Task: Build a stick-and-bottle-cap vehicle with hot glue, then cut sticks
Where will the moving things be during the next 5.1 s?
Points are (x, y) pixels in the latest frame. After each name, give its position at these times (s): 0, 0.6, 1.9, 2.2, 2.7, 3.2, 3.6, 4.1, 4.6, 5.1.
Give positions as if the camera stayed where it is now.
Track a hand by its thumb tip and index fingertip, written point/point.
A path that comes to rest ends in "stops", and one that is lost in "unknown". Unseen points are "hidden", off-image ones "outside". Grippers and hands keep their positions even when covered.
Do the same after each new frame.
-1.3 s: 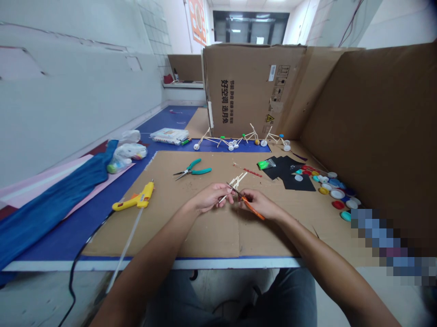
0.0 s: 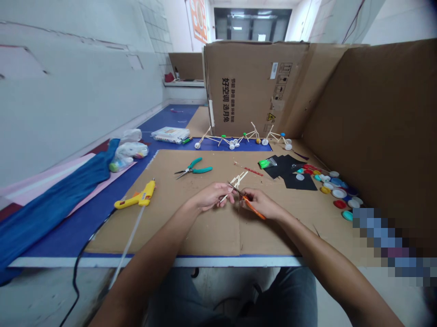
thin wooden stick: (234, 186) (234, 186) (236, 185) (235, 186) (234, 186) (236, 184) (238, 182) (238, 179) stops

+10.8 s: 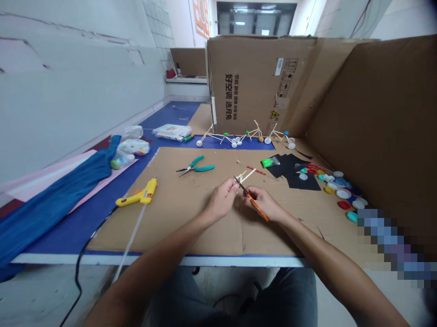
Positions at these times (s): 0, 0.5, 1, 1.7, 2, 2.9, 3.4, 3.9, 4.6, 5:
orange-handled scissors: (251, 199) (250, 198) (251, 199) (251, 199) (252, 197) (255, 192) (278, 182) (279, 181) (286, 188) (286, 188)
thin wooden stick: (244, 178) (243, 177) (244, 178) (243, 178) (233, 170) (250, 190) (247, 183) (238, 185) (234, 179) (231, 178)
left hand: (236, 185)/(236, 192) (236, 186)/(237, 190) (238, 185)/(239, 192) (240, 183)/(240, 191) (232, 178)/(231, 185) (244, 195)/(246, 196) (244, 188)/(242, 197) (239, 186)/(240, 192) (235, 181)/(232, 188) (233, 181)/(229, 185)
right hand: (241, 202)/(247, 200) (240, 201)/(247, 200) (245, 202)/(249, 202) (241, 202)/(247, 200) (240, 200)/(246, 195) (243, 192)/(248, 191) (279, 187)/(276, 184) (283, 184)/(282, 179) (234, 179)/(233, 181) (233, 177)/(232, 180)

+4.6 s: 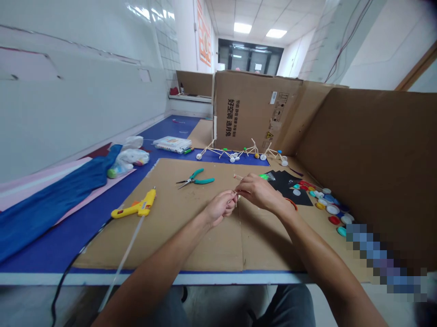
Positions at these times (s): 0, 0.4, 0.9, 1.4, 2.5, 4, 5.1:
thin wooden stick: (236, 193) (233, 191) (231, 194) (232, 190) (229, 184) hidden hidden
left hand: (237, 195)/(234, 201) (235, 194)/(231, 198) (232, 186)/(233, 188) (233, 186)/(232, 191) (226, 180)/(224, 183) (221, 191)/(223, 195) (236, 204)/(237, 206)
right hand: (237, 193)/(235, 194) (234, 190)/(233, 193) (234, 186)/(232, 187) (231, 190)/(234, 192) (234, 187)/(235, 190) (246, 196)/(249, 201) (244, 277)/(241, 278)

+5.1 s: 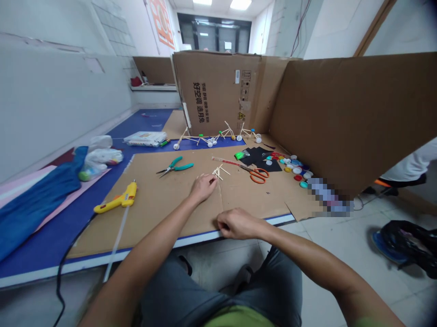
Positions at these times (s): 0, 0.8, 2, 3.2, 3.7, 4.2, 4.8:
left hand: (216, 180)/(217, 182) (218, 192)/(217, 196) (233, 194)/(236, 197) (230, 197)/(235, 195) (247, 204)/(254, 190) (237, 194)/(237, 175) (221, 191)/(225, 194)
right hand: (225, 230)/(223, 232) (239, 243)/(235, 243) (254, 200)/(254, 203) (247, 200)/(246, 203) (238, 204)/(230, 192) (219, 214)/(212, 189) (232, 187)/(231, 190)

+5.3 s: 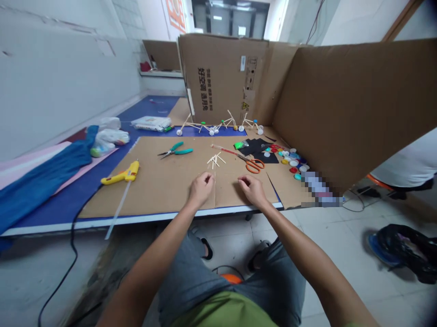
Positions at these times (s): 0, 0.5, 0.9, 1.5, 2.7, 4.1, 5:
left hand: (212, 177)/(213, 181) (212, 178)/(213, 179) (212, 178)/(213, 180) (216, 181)/(217, 183) (219, 185)/(206, 162) (219, 187)/(221, 172) (218, 187)/(221, 177)

